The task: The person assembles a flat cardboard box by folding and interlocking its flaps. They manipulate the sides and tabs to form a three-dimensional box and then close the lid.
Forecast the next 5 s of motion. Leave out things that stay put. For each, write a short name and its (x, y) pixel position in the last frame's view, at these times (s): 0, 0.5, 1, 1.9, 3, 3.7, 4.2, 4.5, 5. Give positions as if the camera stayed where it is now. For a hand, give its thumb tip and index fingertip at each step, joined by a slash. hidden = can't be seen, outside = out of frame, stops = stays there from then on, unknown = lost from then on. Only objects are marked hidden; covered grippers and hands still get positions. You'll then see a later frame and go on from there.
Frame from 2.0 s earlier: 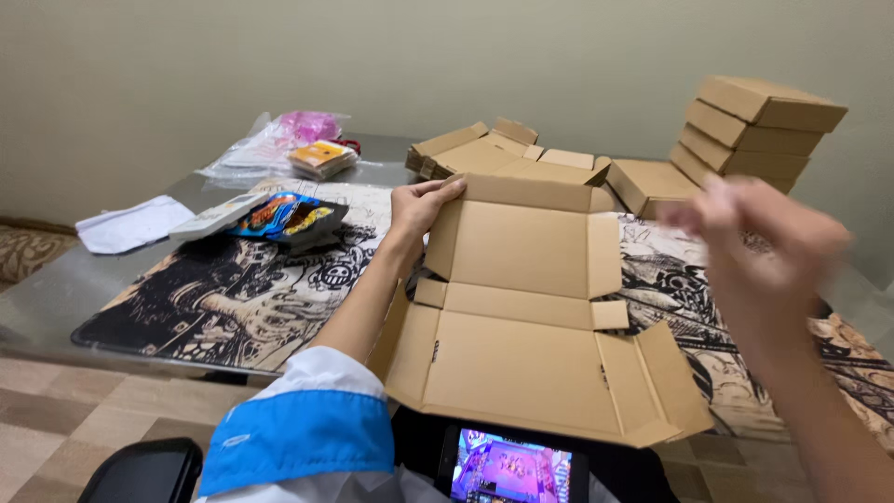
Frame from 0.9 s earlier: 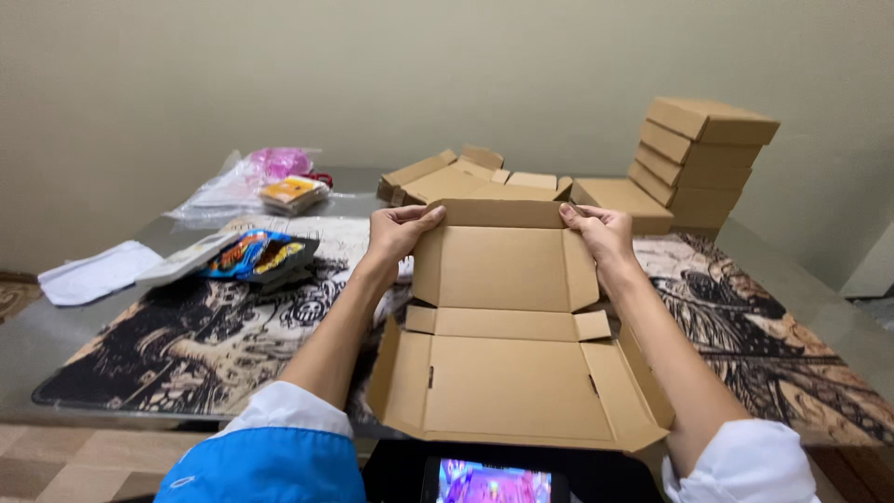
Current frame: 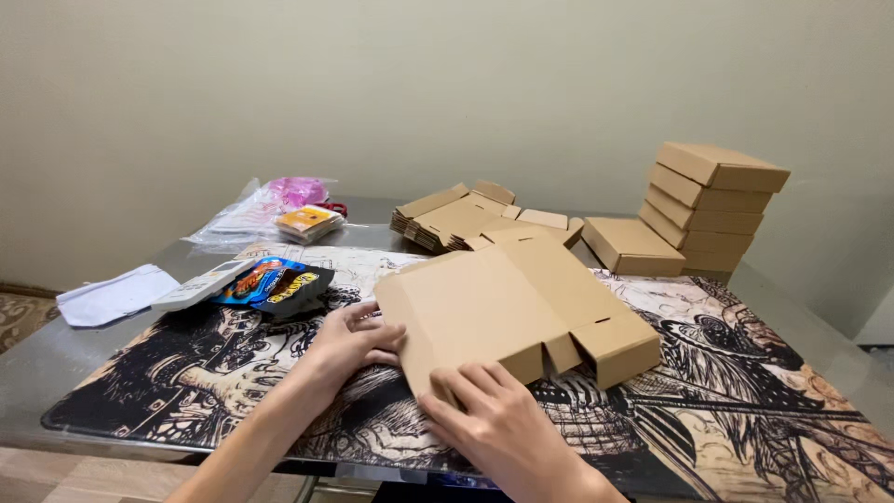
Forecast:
flat brown cardboard box blank: (510, 300) (493, 299) (504, 338) (483, 370) (476, 364) (476, 366) (479, 367) (476, 362) (470, 353)
left hand: (403, 330)/(386, 304) (448, 362)/(440, 305) (462, 414)/(481, 366) (494, 443)/(517, 399) (519, 486)/(511, 387) outside/(528, 405) outside/(532, 417) (520, 498)/(532, 410) (523, 489)/(522, 397)
right hand: (423, 423)/(424, 396) (606, 325)/(606, 303) (647, 389)/(633, 356) (591, 407)/(583, 363) (572, 335)/(564, 327) (579, 340)/(574, 340) (598, 338)/(578, 341) (579, 344)/(577, 347) (581, 346)/(570, 345)

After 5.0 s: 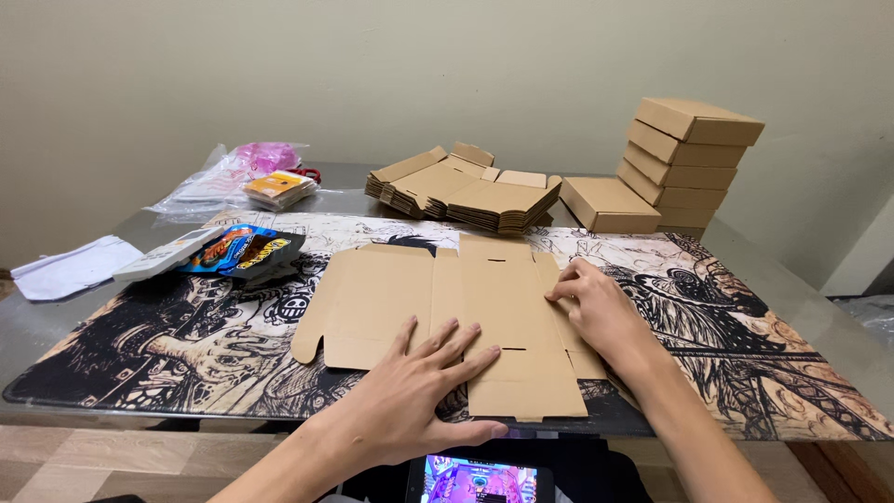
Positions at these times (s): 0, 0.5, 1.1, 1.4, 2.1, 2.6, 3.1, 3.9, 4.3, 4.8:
right hand: (560, 300)/(549, 300) (561, 304)/(554, 317) (568, 328)/(564, 338) (584, 333)/(572, 347) (592, 350)/(580, 359) (607, 357)/(576, 353) (572, 362)/(566, 361) (541, 351)/(543, 360) (511, 354)/(507, 354) (496, 353)/(497, 362)

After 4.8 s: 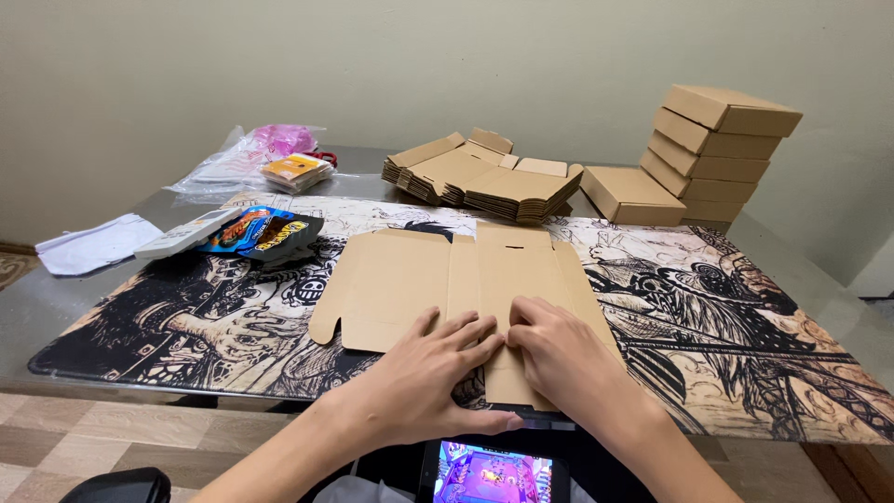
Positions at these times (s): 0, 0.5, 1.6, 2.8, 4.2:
flat brown cardboard box blank: (465, 299) (466, 298) (481, 297) (501, 295) (506, 285)
left hand: (515, 428)/(510, 333) (490, 399)/(497, 331) (491, 388)/(504, 336) (475, 378)/(488, 343) (409, 378)/(423, 333)
right hand: (513, 342)/(514, 351) (503, 337)/(505, 346) (512, 337)/(510, 345) (509, 339)/(507, 347) (458, 331)/(454, 330)

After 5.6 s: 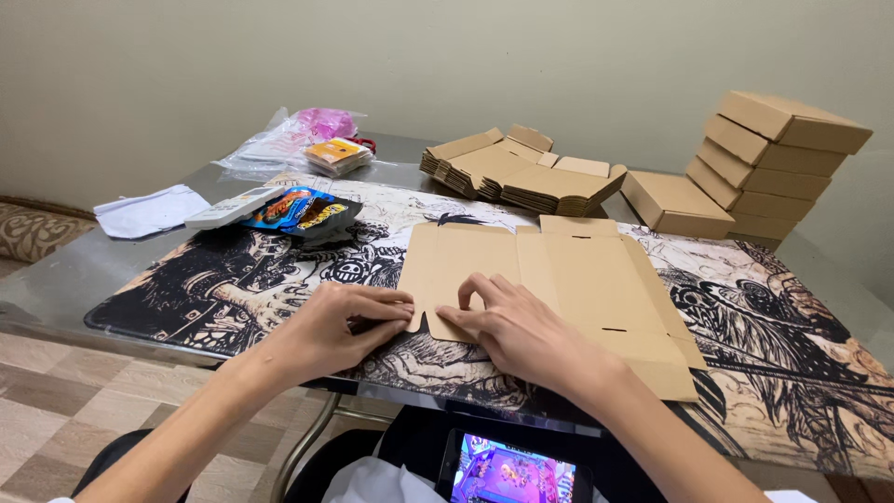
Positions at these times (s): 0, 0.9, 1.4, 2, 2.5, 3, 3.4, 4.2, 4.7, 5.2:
flat brown cardboard box blank: (542, 289) (547, 284) (542, 286) (537, 289) (536, 301) (538, 299) (538, 298) (521, 299) stops
left hand: (401, 327)/(414, 320) (403, 330)/(416, 328) (427, 269)/(413, 271) (448, 243)/(454, 248) (497, 247)/(491, 245) (510, 250)/(503, 249) (530, 262)/(507, 258) (525, 257)/(514, 255) (545, 255)/(545, 253) (562, 265)/(554, 262)
right hand: (482, 326)/(449, 325) (453, 265)/(441, 272) (450, 248)/(442, 242) (475, 249)/(461, 248) (505, 247)/(494, 245) (520, 244)/(509, 242) (537, 247)/(523, 250) (547, 254)/(538, 262) (570, 258)/(566, 262) (591, 253)/(578, 269)

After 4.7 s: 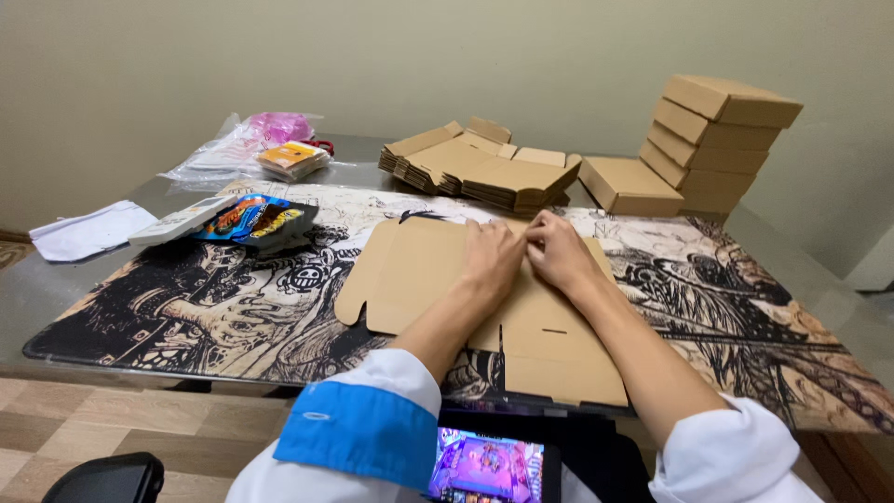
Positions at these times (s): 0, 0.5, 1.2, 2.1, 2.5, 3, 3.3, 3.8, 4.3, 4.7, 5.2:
left hand: (505, 246)/(506, 244) (522, 254)/(515, 252) (523, 248)/(511, 253) (530, 250)/(523, 235) (531, 248)/(524, 234) (529, 248)/(524, 234) (530, 248)/(523, 234) (529, 251)/(521, 233) (533, 253)/(521, 236) (538, 254)/(519, 236) (529, 249)/(518, 233)
right hand: (529, 247)/(525, 251) (549, 240)/(538, 257) (549, 241)/(537, 242) (574, 256)/(546, 239) (570, 255)/(564, 264) (566, 251)/(558, 263) (585, 258)/(588, 263) (545, 251)/(548, 240) (538, 248)/(545, 244) (546, 244)/(550, 245) (598, 261)/(591, 251)

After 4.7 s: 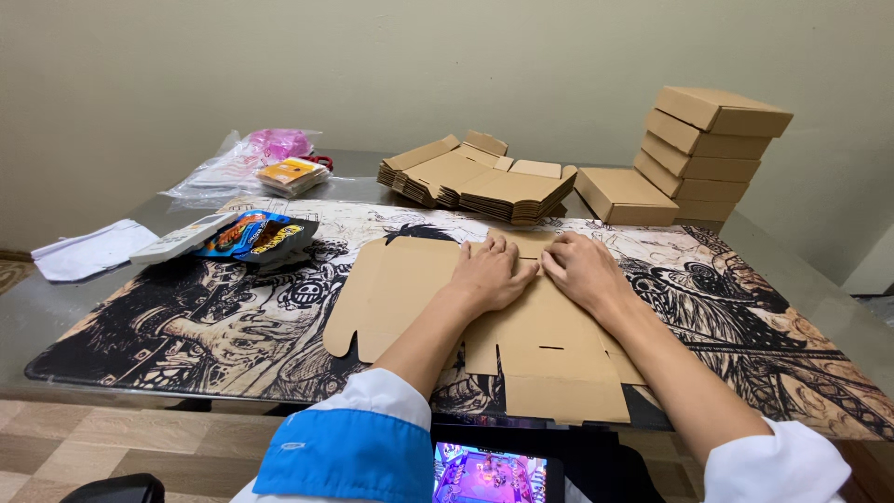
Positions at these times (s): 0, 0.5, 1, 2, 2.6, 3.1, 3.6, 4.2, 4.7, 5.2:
left hand: (535, 265)/(516, 248) (526, 260)/(515, 244) (527, 260)/(516, 244) (527, 260)/(515, 243) (528, 261)/(516, 244) (534, 263)/(515, 241) (534, 263)/(514, 239) (489, 341)/(485, 301) (489, 340)/(495, 307) (490, 343)/(493, 308)
right hand: (542, 255)/(547, 256) (594, 271)/(587, 261) (555, 277)/(556, 264) (611, 272)/(628, 250) (576, 270)/(564, 259) (567, 274)/(560, 267) (585, 307)/(568, 288) (583, 312)/(569, 298) (578, 306)/(569, 300) (573, 309)/(569, 307)

